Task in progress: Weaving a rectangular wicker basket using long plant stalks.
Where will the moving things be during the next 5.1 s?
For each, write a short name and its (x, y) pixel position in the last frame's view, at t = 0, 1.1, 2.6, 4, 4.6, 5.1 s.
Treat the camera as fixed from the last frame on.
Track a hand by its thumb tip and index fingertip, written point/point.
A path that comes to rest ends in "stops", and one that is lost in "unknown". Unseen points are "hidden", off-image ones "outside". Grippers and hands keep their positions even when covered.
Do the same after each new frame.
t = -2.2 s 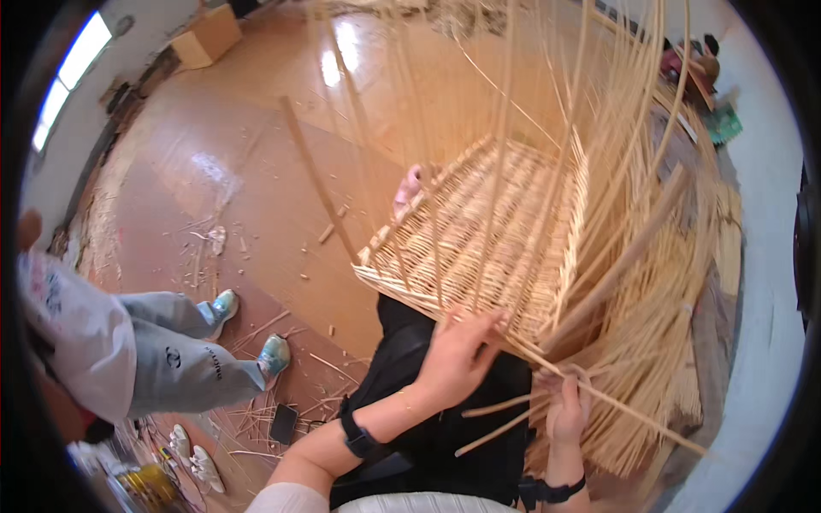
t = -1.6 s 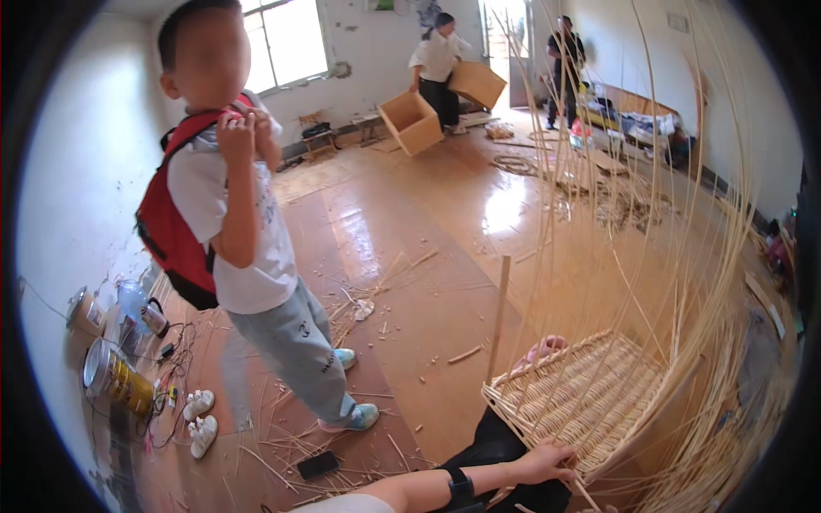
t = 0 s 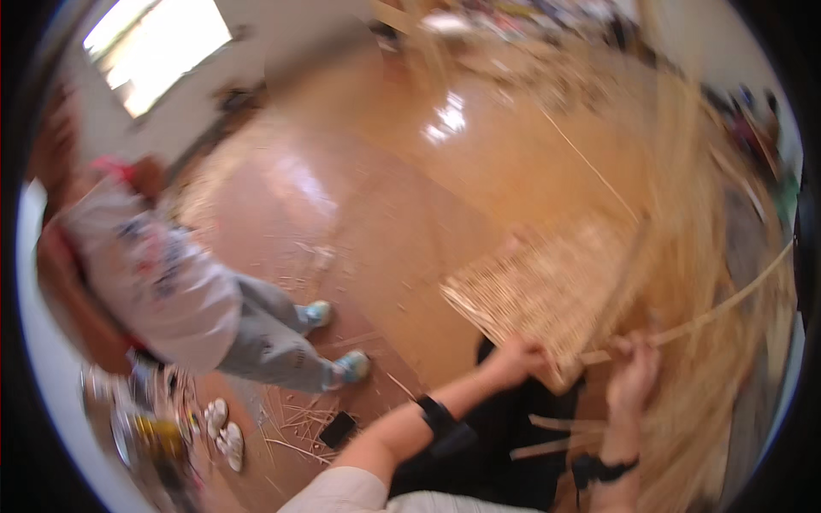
rectangular wicker basket: (545, 292) (588, 304) (568, 308) (590, 308) (584, 313) (608, 318)
long wicker stalk: (686, 327) (680, 387) (688, 397) (474, 334) (552, 247) (624, 232)
left hand: (551, 360)/(548, 361) (573, 390)/(572, 377) (569, 400)/(575, 380) (535, 384)/(532, 360) (557, 359)/(547, 354) (592, 371)/(578, 330)
right hand: (641, 339)/(648, 322) (637, 374)/(636, 365) (661, 402)/(629, 410) (574, 388)/(589, 375) (562, 380)/(580, 368) (566, 374)/(579, 366)

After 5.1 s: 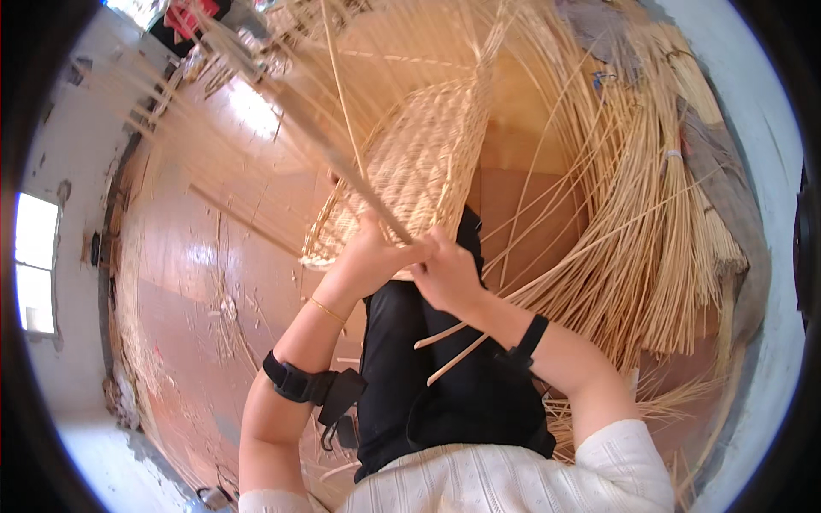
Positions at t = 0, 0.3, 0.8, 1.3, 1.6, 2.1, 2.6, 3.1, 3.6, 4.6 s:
rectangular wicker basket: (404, 180) (410, 176) (413, 181) (416, 178) (396, 179) (377, 202) (362, 212) (362, 217) (363, 210) (361, 221)
long wicker stalk: (340, 96) (385, 92) (444, 98) (492, 107) (459, 100) (438, 159) (452, 178) (385, 183) (262, 220) (429, 228)
left hand: (420, 244)/(384, 214) (420, 229)/(400, 227) (411, 228)/(413, 206) (390, 234)/(408, 226) (335, 248)/(351, 264) (300, 304)/(311, 317) (345, 284)/(345, 289) (354, 284)/(347, 293) (342, 283)/(346, 292) (296, 290)/(295, 305)
right hand: (413, 262)/(417, 245) (410, 261)/(415, 241) (420, 249)/(427, 230) (451, 160)/(447, 149) (410, 175)/(409, 160) (359, 258)/(360, 250) (375, 256)/(380, 253) (357, 239)/(356, 219) (246, 228)/(246, 200) (365, 273)/(359, 261)

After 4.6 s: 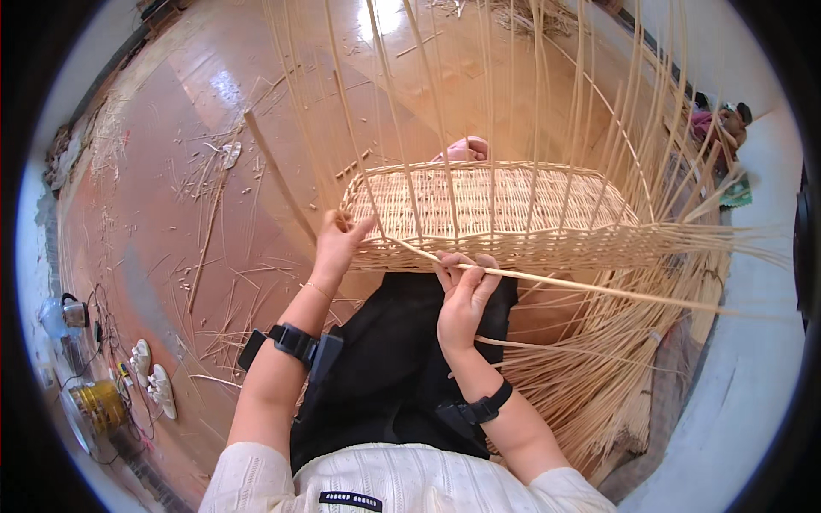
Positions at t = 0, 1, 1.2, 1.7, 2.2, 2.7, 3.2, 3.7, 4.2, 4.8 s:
rectangular wicker basket: (488, 215) (447, 205) (447, 203) (456, 204) (459, 205) (443, 198) (468, 207) (470, 209) (494, 215) (502, 216)
long wicker stalk: (564, 283) (450, 143) (477, 127) (589, 269) (603, 280) (566, 199) (640, 304) (615, 205) (664, 305) (673, 256)
left hand: (372, 216)/(351, 225) (433, 230)/(416, 235) (426, 227)/(411, 236) (421, 203)/(393, 218) (453, 232)/(443, 229) (440, 218)/(425, 226) (503, 233)/(491, 221) (501, 228)/(482, 240) (542, 238)/(530, 230) (559, 245)/(545, 248)
right hand: (479, 268)/(477, 253) (458, 168)/(451, 136) (457, 132)/(467, 100) (527, 258)/(551, 240) (542, 260)/(552, 251) (535, 187)/(559, 156) (586, 272)/(598, 262) (599, 200)/(616, 174) (621, 283)/(635, 272) (662, 254)/(668, 237)

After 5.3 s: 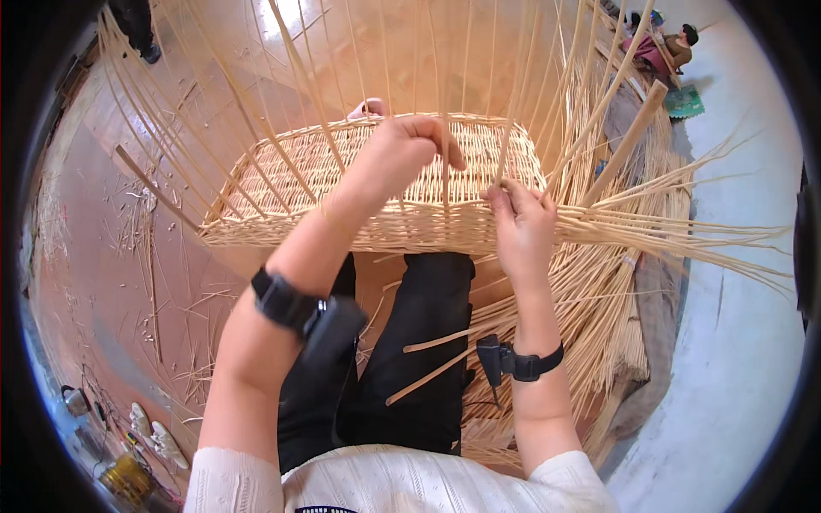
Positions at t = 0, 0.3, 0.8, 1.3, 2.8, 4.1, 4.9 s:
rectangular wicker basket: (382, 183) (382, 185) (386, 174) (402, 167) (361, 191) (367, 185) (357, 203)
long wicker stalk: hidden hidden (528, 314) (544, 311) (460, 348) (508, 342) (493, 214)
left hand: (426, 151)/(445, 145) (399, 156)/(415, 154) (210, 241)/(204, 234) (270, 276)/(261, 257) (306, 277)/(301, 254) (394, 286)/(376, 272) (383, 260)/(361, 267)
right hand: (488, 189)/(495, 184) (496, 194)/(501, 183) (502, 338)/(487, 339) (477, 325)/(471, 312) (500, 357)/(483, 349) (497, 335)/(514, 329) (459, 199)/(506, 155)

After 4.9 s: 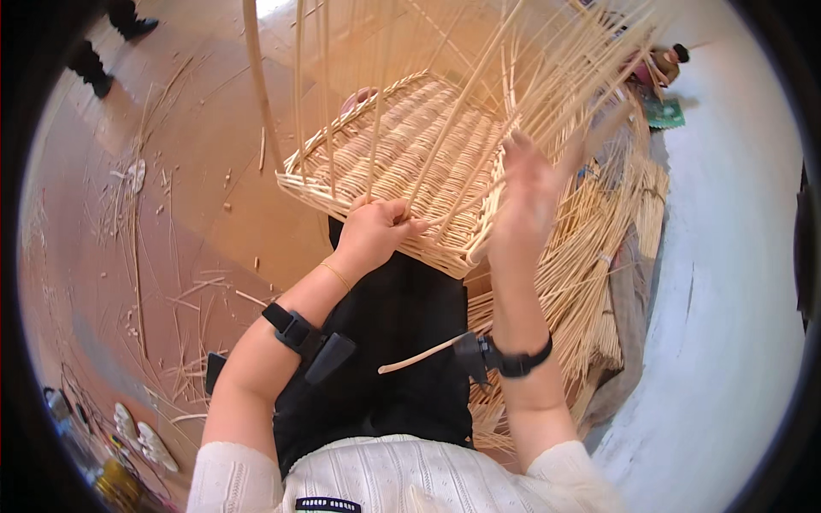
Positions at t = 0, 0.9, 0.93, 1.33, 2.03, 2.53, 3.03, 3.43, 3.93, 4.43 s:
rectangular wicker basket: (400, 167) (404, 182) (405, 179) (422, 172) (438, 171) (460, 171) (438, 166) (447, 179) (410, 187) (387, 189)
long wicker stalk: (532, 180) (566, 320) (569, 327) (555, 315) (560, 332) (565, 332) (510, 173) (518, 186) (550, 149) (436, 130)
left hand: (421, 222)/(398, 229) (432, 230)/(401, 229) (426, 230)/(399, 226) (424, 259)/(422, 239) (419, 254)/(424, 234) (454, 263)/(453, 253) (436, 271)/(437, 253) (340, 273)/(329, 262) (350, 259)/(332, 262) (343, 253)/(329, 251)
right hand: (527, 155)/(555, 129) (539, 312)/(497, 304) (535, 308)/(498, 302) (493, 281)/(485, 260) (478, 284)/(476, 269) (474, 286)/(466, 271) (459, 236)/(455, 241) (384, 245)/(380, 266) (418, 206)/(429, 184) (430, 139)/(436, 114)

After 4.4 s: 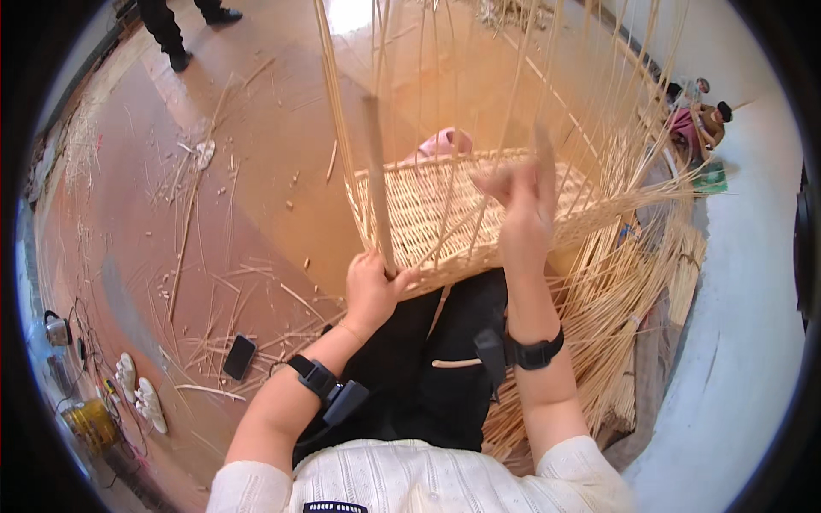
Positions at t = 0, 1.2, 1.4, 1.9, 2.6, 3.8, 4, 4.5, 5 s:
rectangular wicker basket: (468, 218) (458, 187) (464, 190) (478, 196) (470, 191) (473, 184) (477, 184) (468, 181) (430, 176)
long wicker stalk: (526, 173) (517, 134) (430, 98) (620, 211) (623, 237) (624, 255) (620, 262) (640, 268) (560, 154)
left hand: (419, 267)/(405, 264) (408, 216)/(394, 226) (418, 216)/(407, 227) (429, 215)/(408, 213) (450, 206)/(438, 201) (422, 173)/(397, 178) (459, 179)/(450, 186) (470, 209)/(453, 202) (464, 193)/(444, 202)
right hand: (521, 181)/(527, 160) (463, 179)/(469, 161) (442, 150)/(446, 101) (538, 222)/(538, 218) (523, 223)/(524, 220) (527, 221)/(532, 217) (513, 221)/(519, 220) (564, 232)/(569, 230) (545, 151)/(550, 130)

